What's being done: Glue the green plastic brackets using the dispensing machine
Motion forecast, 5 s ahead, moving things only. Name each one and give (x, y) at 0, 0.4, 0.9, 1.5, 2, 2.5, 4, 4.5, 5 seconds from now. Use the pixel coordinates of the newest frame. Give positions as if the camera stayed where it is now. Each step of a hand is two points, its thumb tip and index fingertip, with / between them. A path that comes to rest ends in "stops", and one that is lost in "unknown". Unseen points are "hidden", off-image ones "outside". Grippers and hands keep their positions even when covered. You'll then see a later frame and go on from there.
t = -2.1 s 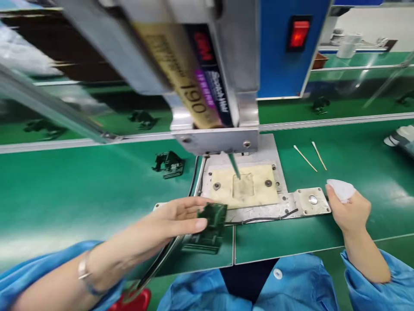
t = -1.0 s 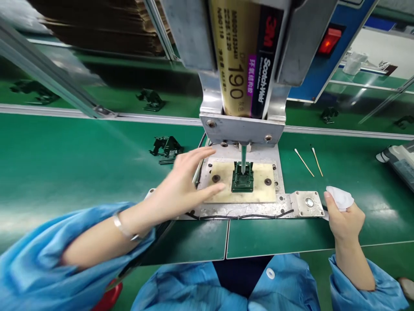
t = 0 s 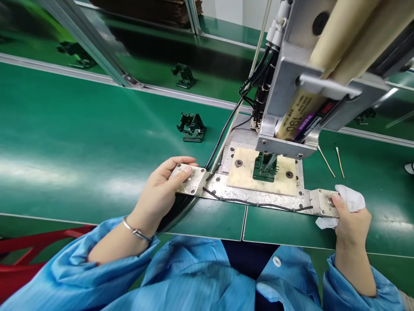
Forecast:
green plastic bracket: (265, 168) (265, 168) (265, 168) (265, 168) (265, 168) (265, 168) (265, 168) (266, 165) (259, 186)
left hand: (195, 166)/(194, 162) (196, 167)/(194, 161) (196, 167)/(194, 161) (197, 168)/(194, 161) (197, 169)/(195, 162) (196, 168)/(195, 161) (197, 169)/(189, 154) (271, 177)/(266, 151) (272, 181)/(266, 175)

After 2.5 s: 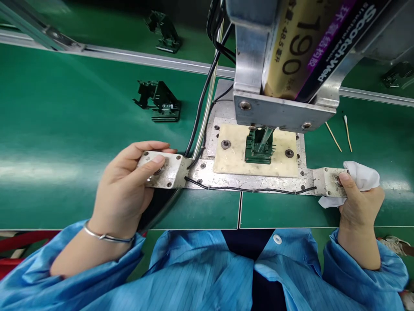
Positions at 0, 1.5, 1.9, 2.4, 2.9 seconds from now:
green plastic bracket: (259, 146) (259, 146) (259, 144) (252, 171) (259, 227)
white wiping cloth: (360, 177) (353, 178) (353, 177) (357, 176) (311, 249)
left hand: (169, 155)/(167, 146) (168, 157)/(154, 137) (265, 159)/(259, 126) (267, 165)/(260, 157) (271, 259)/(284, 203)
right hand: (338, 173)/(347, 169) (334, 173)/(341, 169) (333, 172)/(340, 169) (337, 173)/(343, 172) (291, 250)/(304, 253)

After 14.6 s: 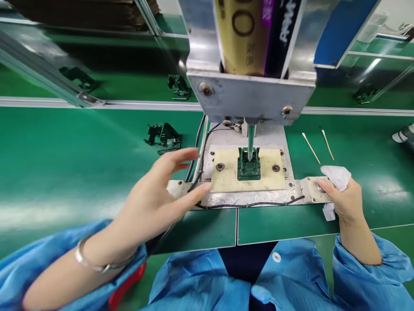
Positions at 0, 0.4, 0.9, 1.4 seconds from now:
green plastic bracket: (249, 164) (249, 165) (237, 201) (238, 296)
white wiping cloth: (336, 178) (336, 179) (337, 179) (302, 290)
right hand: (317, 180)/(324, 173) (317, 181)/(324, 176) (319, 179)/(327, 176) outside/(304, 302)

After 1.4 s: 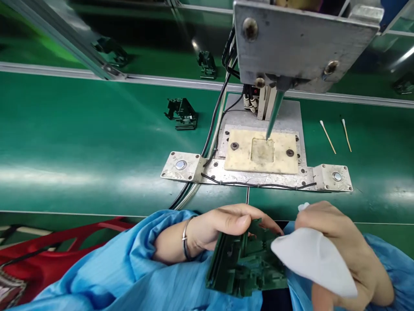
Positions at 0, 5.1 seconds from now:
white wiping cloth: (314, 257) (362, 164)
right hand: (331, 306)/(313, 270) (359, 160)/(348, 162)

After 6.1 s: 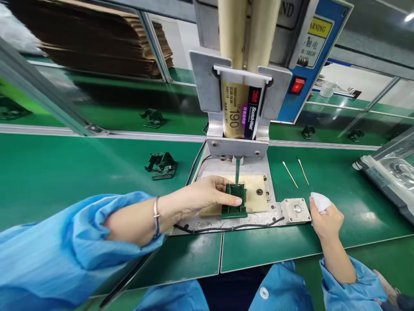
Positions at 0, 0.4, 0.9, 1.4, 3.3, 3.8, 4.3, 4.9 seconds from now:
green plastic bracket: (234, 200) (236, 188) stops
white wiping cloth: (320, 202) (322, 202) (305, 203) (306, 203) (310, 203) stops
left hand: (246, 203)/(242, 193) (239, 200)/(235, 174) (165, 204)/(165, 197) (164, 204)/(164, 200) stops
right hand: (312, 199)/(313, 198) (313, 199)/(315, 200) (293, 204)/(295, 196) (295, 203)/(297, 196) (298, 203)/(302, 197) stops

